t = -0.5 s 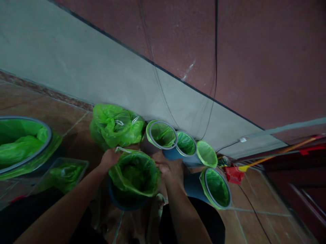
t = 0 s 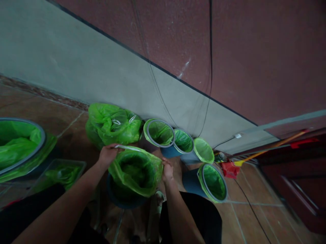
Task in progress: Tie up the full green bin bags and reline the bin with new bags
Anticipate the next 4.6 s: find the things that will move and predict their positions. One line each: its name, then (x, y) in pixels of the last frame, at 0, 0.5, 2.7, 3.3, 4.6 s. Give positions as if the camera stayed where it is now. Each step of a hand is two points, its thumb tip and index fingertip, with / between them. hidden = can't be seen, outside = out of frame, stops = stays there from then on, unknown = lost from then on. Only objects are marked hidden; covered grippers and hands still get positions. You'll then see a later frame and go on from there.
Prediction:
filled green drawstring bag: (135, 171) (135, 172) (138, 178) (149, 171) (152, 180)
left hand: (120, 149)/(122, 147) (130, 149)/(129, 146) unknown

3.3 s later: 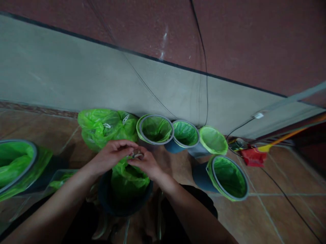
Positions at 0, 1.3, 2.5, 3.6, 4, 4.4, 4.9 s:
filled green drawstring bag: (128, 180) (129, 192) (125, 189) (124, 186) (123, 188) (123, 188) (123, 190)
right hand: (127, 161)/(131, 153) (146, 135)/(141, 140) (137, 164)/(134, 161) (145, 156)/(149, 164) (141, 154)/(145, 163) (139, 155)/(143, 163) (132, 163)/(136, 166)

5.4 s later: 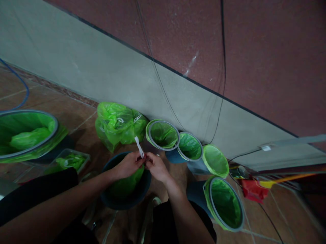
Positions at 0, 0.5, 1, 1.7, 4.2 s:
filled green drawstring bag: (126, 182) (126, 180) (126, 181) (126, 182) (121, 188)
right hand: (146, 163)/(139, 159) (144, 162)/(142, 165) (145, 162)/(144, 167) (146, 159)/(144, 163) (132, 177)/(133, 159)

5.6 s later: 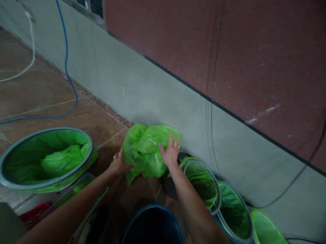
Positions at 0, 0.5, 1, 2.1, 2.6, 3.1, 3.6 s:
filled green drawstring bag: (158, 144) (149, 148) (148, 147) (151, 150) stops
tied green bag: (134, 149) (128, 137) (128, 135) (125, 141) stops
empty green drawstring bag: hidden hidden hidden (71, 203) (60, 212) outside hidden
left hand: (131, 165)/(122, 150) (130, 149)/(133, 151) (117, 147)/(112, 145) (95, 201)/(93, 202) (100, 189)/(102, 183) outside/(86, 226) unknown
right hand: (160, 145)/(170, 136) (147, 148)/(155, 143) (149, 148)/(157, 143) (119, 212)/(116, 205) (124, 206)/(122, 199) (140, 199)/(137, 185) unknown

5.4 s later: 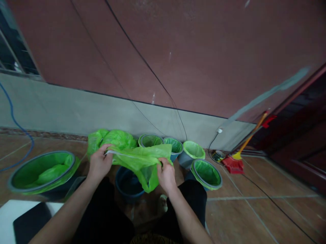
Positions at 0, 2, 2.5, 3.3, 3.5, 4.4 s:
empty green drawstring bag: (143, 161) (166, 153) (167, 154) (150, 161) (157, 165) (190, 195)
left hand: (112, 152)/(114, 148) (129, 151)/(133, 149) (131, 145)/(133, 146) (127, 152)/(135, 153) (128, 158)/(139, 160) (157, 186)/(166, 198)
right hand: (160, 164)/(156, 161) (206, 175)/(205, 166) (202, 180)/(202, 171) (166, 195)/(164, 180) (158, 202)/(157, 187) (165, 214)/(162, 201)

